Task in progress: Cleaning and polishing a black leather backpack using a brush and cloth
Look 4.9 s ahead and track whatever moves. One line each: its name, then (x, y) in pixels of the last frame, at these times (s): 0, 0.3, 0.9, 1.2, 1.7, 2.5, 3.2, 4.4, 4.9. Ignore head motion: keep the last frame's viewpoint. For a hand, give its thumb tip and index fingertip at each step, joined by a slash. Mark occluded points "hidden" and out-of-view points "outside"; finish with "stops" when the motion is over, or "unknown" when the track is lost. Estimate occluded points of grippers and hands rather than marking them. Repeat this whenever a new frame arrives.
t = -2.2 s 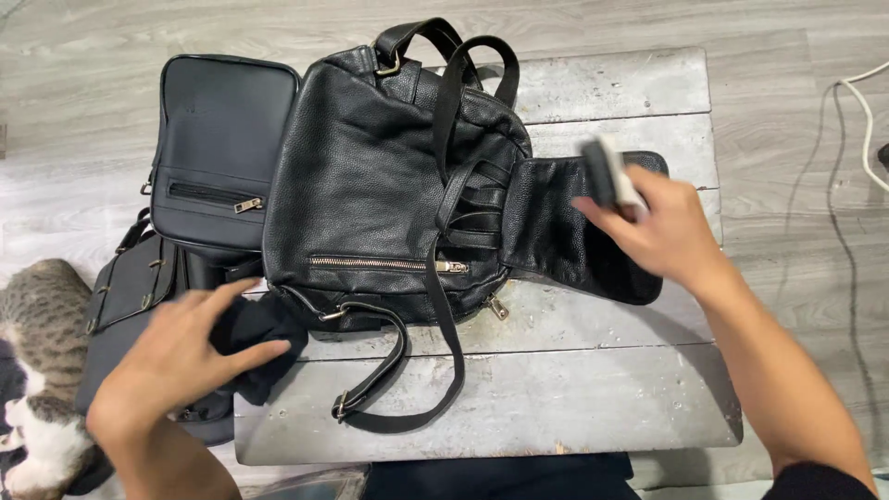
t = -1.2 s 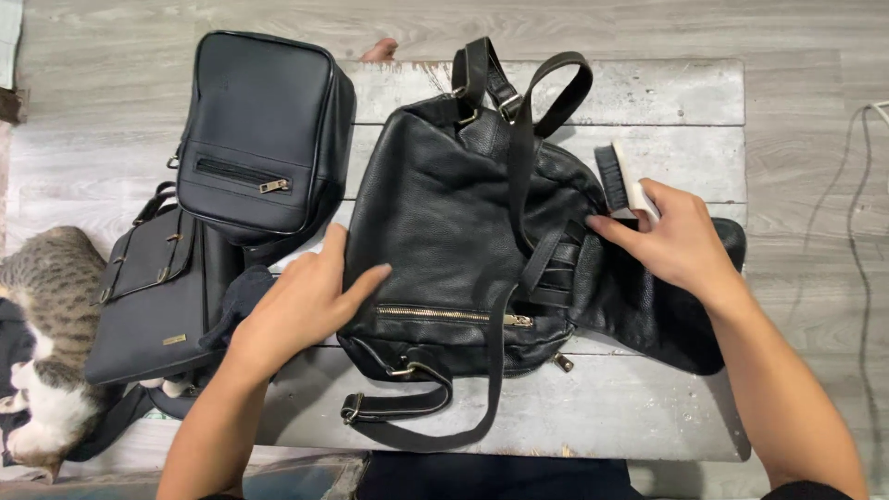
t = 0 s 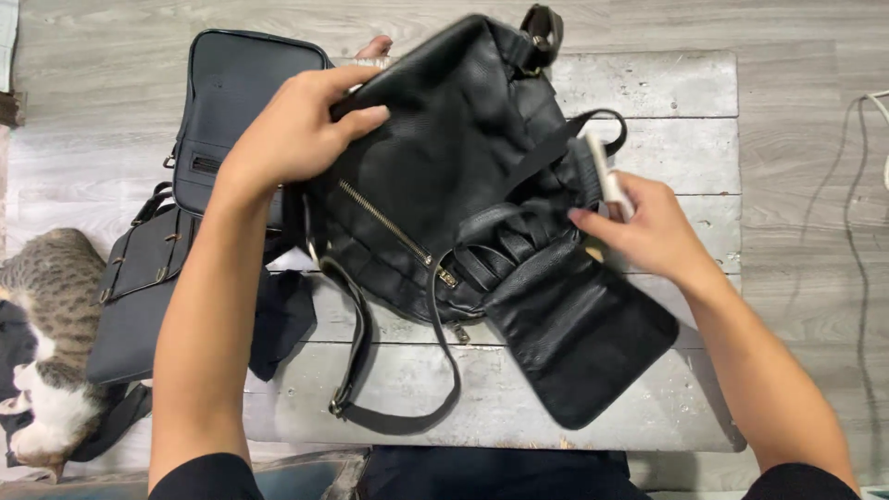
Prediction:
black leather backpack: (442, 181) (456, 178) (475, 161) (486, 161) (479, 153) (487, 159) (475, 159) (502, 146) (509, 145)
white brush with gray handle: (601, 178) (599, 208) (673, 232) (645, 309) (596, 346) (680, 157) (645, 93) (664, 156) (641, 192)
left hand: (380, 116)/(394, 87) (410, 95)/(433, 72) (430, 67)/(443, 30) (454, 96)/(477, 42) (529, 312)/(519, 298) (561, 318)/(572, 289) (371, 213)/(350, 214) (384, 122)/(371, 100) (499, 288)/(511, 233)
right hand: (576, 217)/(593, 212) (580, 237)/(620, 234) (632, 240)/(646, 231) (653, 291)/(654, 300) (571, 315)/(596, 327) (616, 191)/(632, 167) (567, 127)/(597, 116) (604, 180)/(625, 191) (627, 232)/(645, 235)

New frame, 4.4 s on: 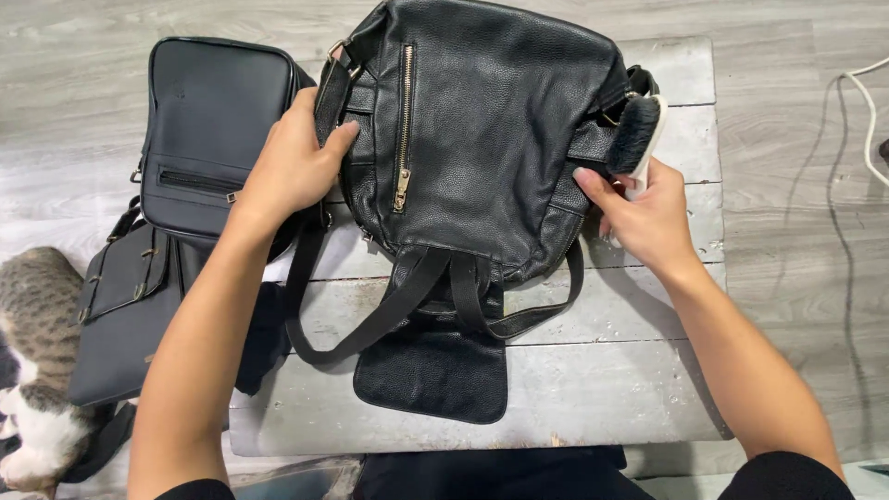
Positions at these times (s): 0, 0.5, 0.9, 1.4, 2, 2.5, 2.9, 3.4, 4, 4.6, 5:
white brush with gray handle: (639, 147) (616, 186) (541, 248) (588, 183) (608, 164) (577, 238) (545, 254) (584, 219) (573, 239) (575, 251) (561, 270)
left hand: (351, 126)/(338, 103) (474, 293)/(486, 235) (489, 340)/(454, 308) (490, 330)/(455, 311) (498, 322)/(502, 307) (492, 327)/(527, 299) stops
right hand: (581, 174)/(602, 184) (603, 227)/(622, 229) (564, 284)/(548, 249) (558, 221)/(595, 225) (573, 196)/(606, 204) (572, 271)/(589, 255) (546, 276)/(565, 263) (588, 241)/(600, 231) (578, 258)/(586, 243) (582, 268)/(590, 254) (570, 283)/(577, 268)

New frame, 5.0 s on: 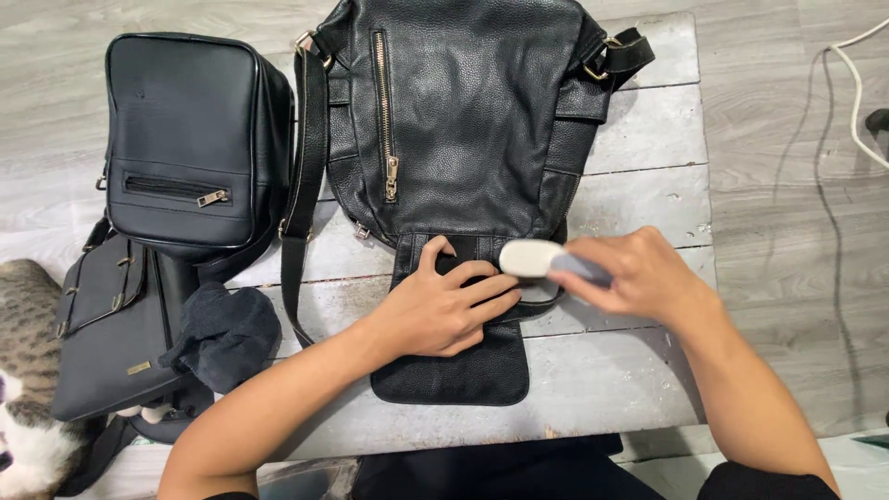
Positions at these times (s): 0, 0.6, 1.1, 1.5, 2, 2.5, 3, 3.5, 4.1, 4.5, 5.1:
white brush with gray handle: (547, 260) (577, 194) (574, 199) (593, 131) (581, 170) (570, 206) (552, 245) (550, 250) (584, 175) (586, 169) (620, 66)
right hand: (557, 273)/(564, 258) (582, 215)/(596, 199) (580, 219)/(593, 201) (592, 154)/(613, 127) (589, 189)/(603, 166) (575, 219)/(585, 194) (560, 256)/(570, 238) (557, 264)/(573, 247) (586, 197)/(605, 178) (589, 187)/(603, 170) (618, 80)/(652, 66)

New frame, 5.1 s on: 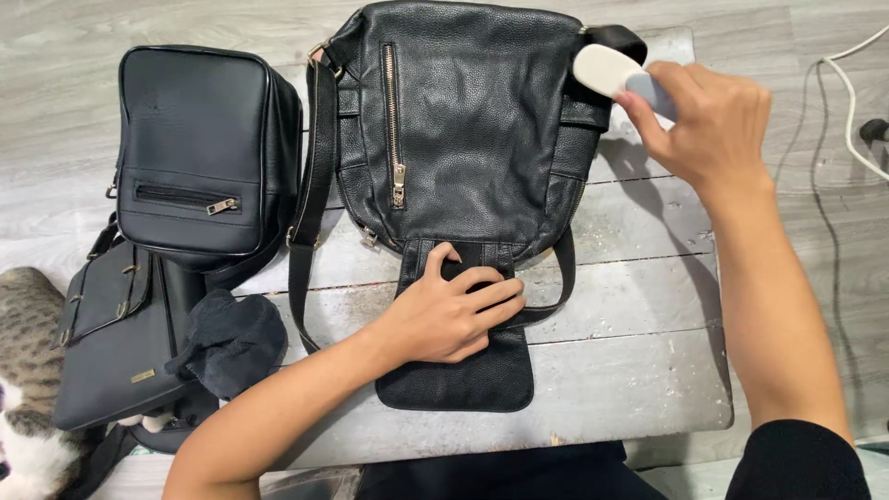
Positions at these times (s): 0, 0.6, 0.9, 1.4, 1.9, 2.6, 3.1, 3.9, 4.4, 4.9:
white brush with gray handle: (621, 79) (643, 92) (610, 114) (636, 98) (614, 98) (653, 80) (632, 86) (611, 92) (588, 152) (605, 147)
right hand: (619, 92)/(652, 79) (642, 103)/(671, 94) (613, 118)/(631, 106) (639, 98)/(673, 98) (618, 100)/(653, 95) (654, 79)/(691, 82) (626, 81)/(664, 91) (615, 92)/(650, 103) (595, 156)/(614, 148) (609, 155)/(632, 157)

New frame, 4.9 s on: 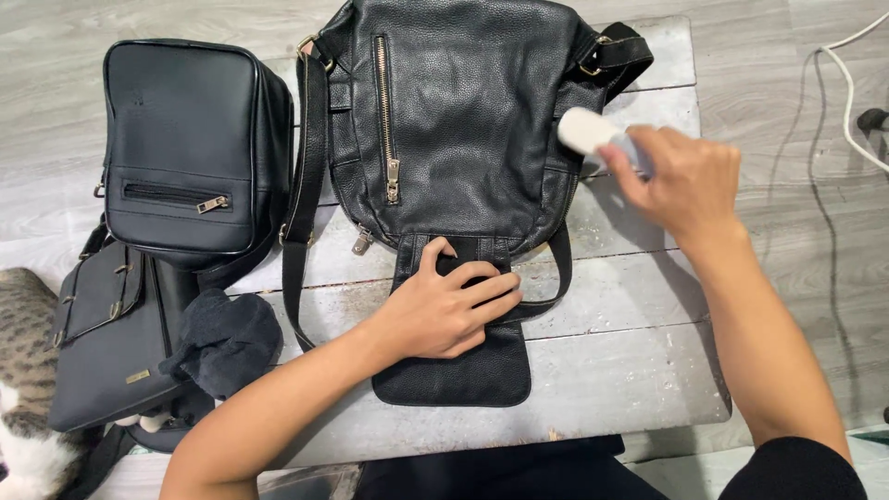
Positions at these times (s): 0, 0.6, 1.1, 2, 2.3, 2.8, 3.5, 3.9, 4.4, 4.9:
white brush with gray handle: (601, 139) (580, 188) (575, 193) (567, 210) (578, 186) (526, 183) (614, 118) (606, 119) (431, 242) (413, 274)
dark polishing cloth: (226, 340) (226, 340) (226, 340) (226, 340) (226, 340) (226, 340) (231, 337) (224, 326) (126, 344) (300, 279)
left hand: (485, 328)/(516, 293) (485, 327)/(516, 292) (484, 328)/(518, 293) (481, 315)/(518, 293) (481, 317)/(518, 292) (483, 325)/(516, 304) (238, 380)/(189, 325) (223, 360)/(191, 337) (91, 394)/(115, 328) (316, 283)/(299, 211)
right hand: (606, 147)/(629, 149) (581, 195)/(605, 183) (578, 203)/(610, 197) (575, 221)/(597, 203) (578, 199)/(605, 183) (536, 212)/(534, 172) (612, 157)/(639, 125) (606, 158)/(630, 124) (471, 269)/(450, 249) (389, 290)/(384, 294)

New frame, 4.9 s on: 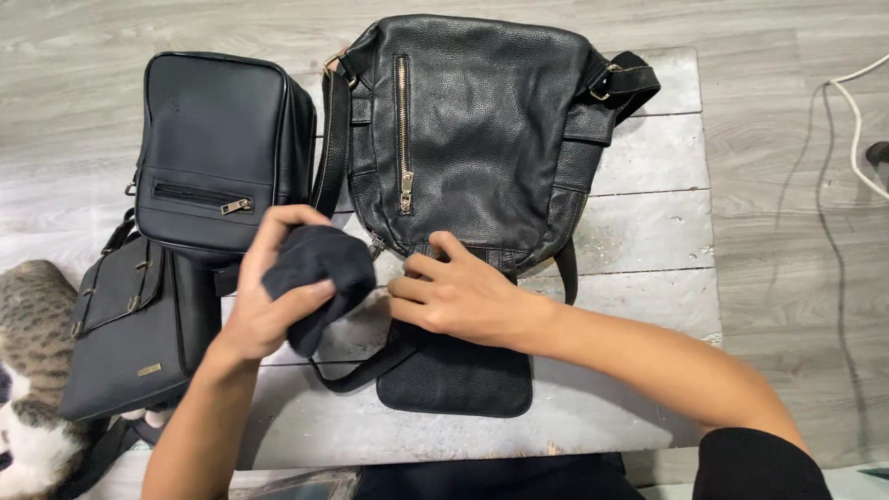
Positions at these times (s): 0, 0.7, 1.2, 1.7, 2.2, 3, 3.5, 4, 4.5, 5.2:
white brush with gray handle: (424, 282) (432, 271) (438, 262) stops
dark polishing cloth: (320, 281) (394, 259) (656, 122) (589, 143) (571, 178) (559, 233) (548, 247) (549, 246) (587, 171) (563, 244)
left hand: (333, 286)/(321, 218) (400, 311)/(372, 211) (472, 290)/(468, 217) (468, 271)/(472, 210) (469, 275)/(472, 213) unknown
right hand: (400, 297)/(395, 300) (401, 372)/(414, 232) (618, 121)/(662, 80) (569, 156)/(581, 117) (555, 186)/(561, 144) (537, 242)/(540, 203) (526, 261)/(523, 221) (523, 258)/(526, 219) (569, 177)/(585, 139) (543, 259)/(541, 222)

